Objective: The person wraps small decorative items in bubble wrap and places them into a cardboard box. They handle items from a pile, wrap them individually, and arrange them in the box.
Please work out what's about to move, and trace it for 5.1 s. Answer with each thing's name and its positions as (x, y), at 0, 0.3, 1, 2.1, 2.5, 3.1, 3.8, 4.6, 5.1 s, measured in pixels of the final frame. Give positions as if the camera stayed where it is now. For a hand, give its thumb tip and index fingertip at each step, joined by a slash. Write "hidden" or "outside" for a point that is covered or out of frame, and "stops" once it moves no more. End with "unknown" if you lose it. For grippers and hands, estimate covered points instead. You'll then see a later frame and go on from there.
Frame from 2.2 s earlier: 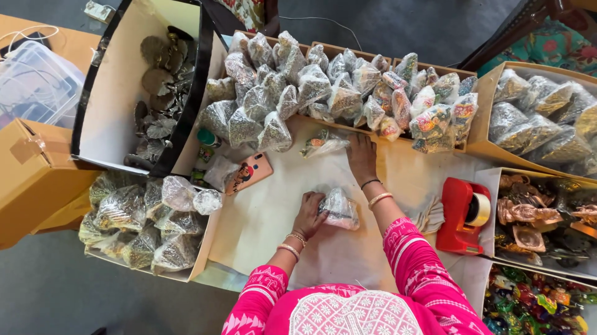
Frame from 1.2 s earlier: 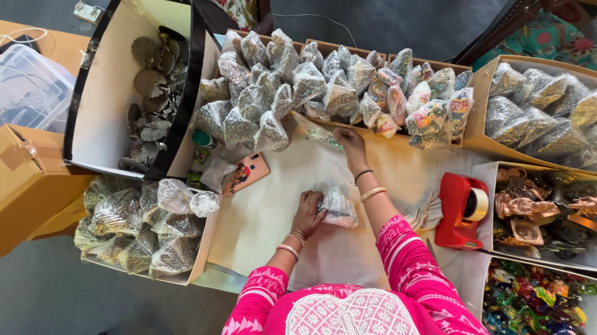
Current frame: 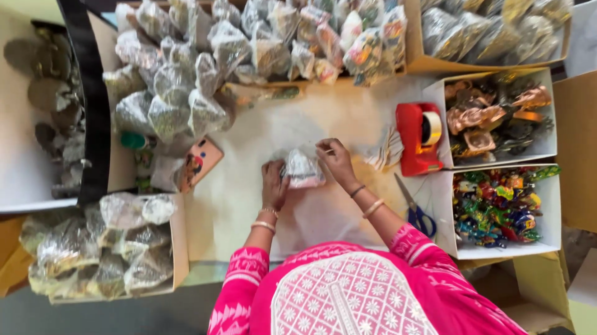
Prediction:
silver figurine with black base: (303, 170) (300, 169) (313, 176) (321, 173) (323, 170) (327, 167) (325, 164) stops
clear bubble wrap sheet: (303, 168) (300, 167) (313, 174) (327, 174) (332, 171) (341, 173) (342, 179) (342, 169) (339, 168)
left hand: (290, 176)/(283, 162) (288, 170)/(286, 161) (302, 178)/(306, 164) (324, 187)/(328, 166) (327, 176)/(328, 159) (330, 174)/(338, 157) (331, 173)/(337, 155) (340, 174)/(333, 146) (338, 172)/(331, 148)
right hand: (318, 148)/(319, 144) (310, 185)/(310, 166) (330, 192)/(330, 187) (342, 170)/(344, 158) (336, 180)/(354, 156) (358, 184)/(363, 171) (375, 189)/(378, 183) (357, 140)/(361, 140) (348, 153)/(353, 149)

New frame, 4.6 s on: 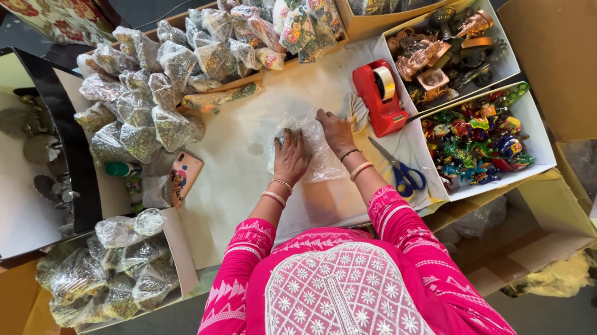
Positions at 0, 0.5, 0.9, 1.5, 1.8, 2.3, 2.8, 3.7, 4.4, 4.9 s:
silver figurine with black base: (294, 148) (293, 147) (291, 146) (293, 153) (291, 161) (282, 163) (287, 163) (286, 163) (288, 159) (289, 159)
clear bubble wrap sheet: (312, 150) (311, 150) (311, 147) (310, 145) (301, 150) (291, 161) (284, 170) (283, 165) (278, 166) (290, 162)
left hand: (312, 156)/(298, 130) (310, 154)/(297, 133) (308, 155)/(295, 130) (278, 144)/(268, 130) (270, 144)/(267, 141) (285, 182)/(267, 157) (281, 200)/(262, 165) (281, 168)/(272, 159) (255, 180)/(225, 170) (271, 175)/(265, 155)
right hand: (317, 118)/(321, 117) (316, 135)/(321, 130) (317, 132)/(319, 131) (329, 131)/(329, 128) (304, 173)/(305, 169) (293, 175)/(294, 160) (303, 173)/(292, 167) (297, 146)/(292, 148) (289, 152)/(294, 135) (290, 151)/(293, 132)

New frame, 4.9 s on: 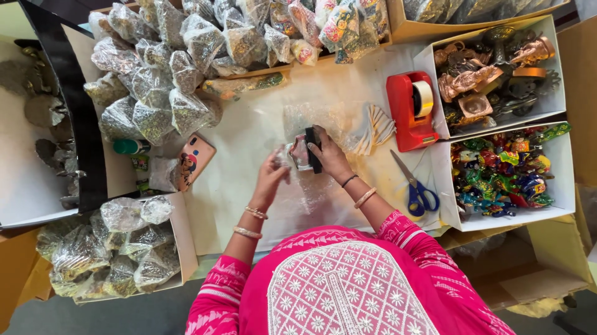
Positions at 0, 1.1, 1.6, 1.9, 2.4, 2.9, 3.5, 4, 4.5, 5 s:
clear bubble wrap sheet: (309, 156) (316, 156) (316, 156) (322, 153) (319, 140) (318, 134) (314, 136) (317, 146) (323, 145) (323, 134)
left hand: (287, 167)/(283, 144) (299, 158)/(305, 139) (303, 168)/(305, 141) (305, 170)/(305, 141) (309, 168)/(306, 142) (306, 163)/(305, 138) (306, 162)/(299, 146) (307, 165)/(307, 147) (309, 166)/(307, 147) (309, 164)/(305, 154)
right hand: (310, 145)/(315, 125) (302, 154)/(315, 124) (313, 159)/(321, 130) (310, 215)/(292, 196) (312, 158)/(308, 154) (304, 153)/(306, 125) (304, 145)/(311, 123) (293, 131)/(285, 99) (308, 147)/(305, 145) (309, 160)/(304, 154)

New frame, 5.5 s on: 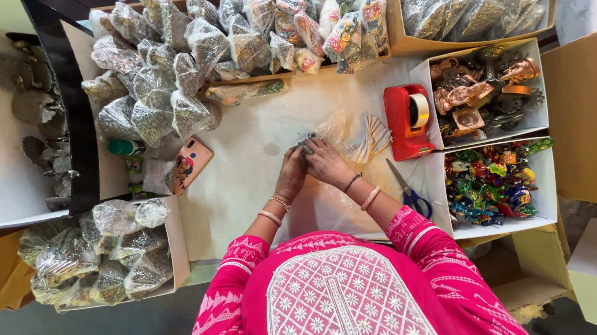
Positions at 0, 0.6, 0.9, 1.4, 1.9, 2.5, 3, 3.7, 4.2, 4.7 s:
silver figurine with black base: (304, 152) (309, 151) (309, 152) (311, 152) (313, 154) (312, 155) (310, 156) (316, 149) (320, 153) (324, 152)
clear bubble wrap sheet: (325, 137) (331, 143) (319, 151) (322, 146) (318, 149) (313, 151) (311, 153) (316, 149) (321, 152) (325, 152)
left hand: (303, 164)/(300, 147) (309, 167)/(310, 146) (310, 168)/(309, 151) (315, 158)/(310, 152) (315, 158)/(310, 156) (307, 161)/(307, 153) (303, 159)/(306, 159) (306, 138)/(309, 137) (315, 157)/(316, 151) (313, 166)/(315, 149)
right hand: (307, 169)/(308, 160) (331, 182)/(331, 179) (315, 141)/(317, 138) (321, 134)/(328, 120) (323, 149)/(323, 134) (315, 158)/(313, 140) (310, 163)/(306, 144) (317, 154)/(314, 145) (323, 151)/(320, 144) (325, 152)/(324, 146)

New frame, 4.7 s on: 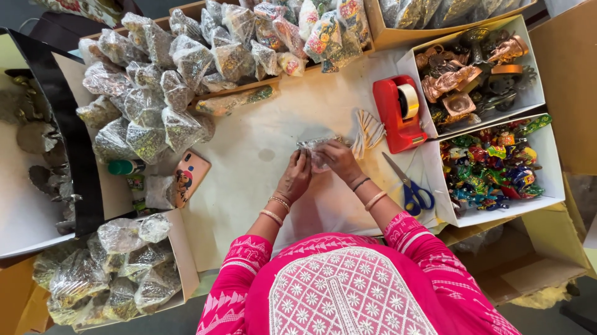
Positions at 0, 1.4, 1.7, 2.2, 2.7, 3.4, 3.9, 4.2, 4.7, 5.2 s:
silver figurine with black base: (316, 154) (314, 155) (315, 154) (313, 154) (318, 153) (312, 136) (312, 134) (311, 136) (320, 133) (320, 132)
clear bubble wrap sheet: (317, 154) (315, 157) (315, 156) (313, 155) (318, 153) (312, 136) (312, 134) (311, 136) (320, 133) (320, 132)
left hand: (307, 169)/(308, 152) (305, 150)/(304, 143) (303, 150)/(303, 140) (304, 150)/(304, 139) (298, 150)/(304, 143) (297, 134)/(300, 124) stops
right hand: (318, 154)/(315, 148) (309, 152)/(312, 140) (310, 149)/(311, 139) (311, 150)/(310, 137) (318, 149)/(318, 133) (313, 131)/(314, 120) (313, 129)/(311, 119) (316, 128)/(312, 119) (408, 123)/(412, 121) (418, 130)/(421, 130)

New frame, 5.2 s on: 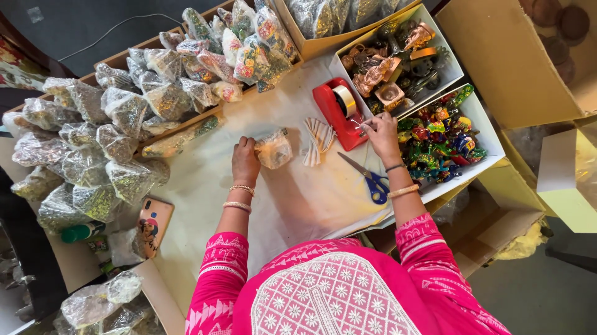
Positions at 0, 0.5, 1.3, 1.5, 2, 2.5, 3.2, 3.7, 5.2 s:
strip of clear tape: (358, 124) (370, 134) (302, 163) (262, 150) (260, 150) (257, 148) hidden hidden hidden
left hand: (253, 153)/(255, 144) (255, 153)/(255, 145) (255, 155)/(255, 144) (254, 155)/(254, 145) (258, 157)/(257, 144) (261, 155)/(258, 143) (260, 154)/(258, 145) (260, 154)/(258, 145) (256, 158)/(257, 158)
right hand: (362, 126)/(365, 125) (369, 135)/(376, 129) (304, 167)/(307, 164) (266, 158)/(268, 153) (263, 154)/(261, 147) (259, 155)/(260, 144) (262, 152)/(262, 143) (266, 146)/(262, 138) (294, 158)/(284, 147)

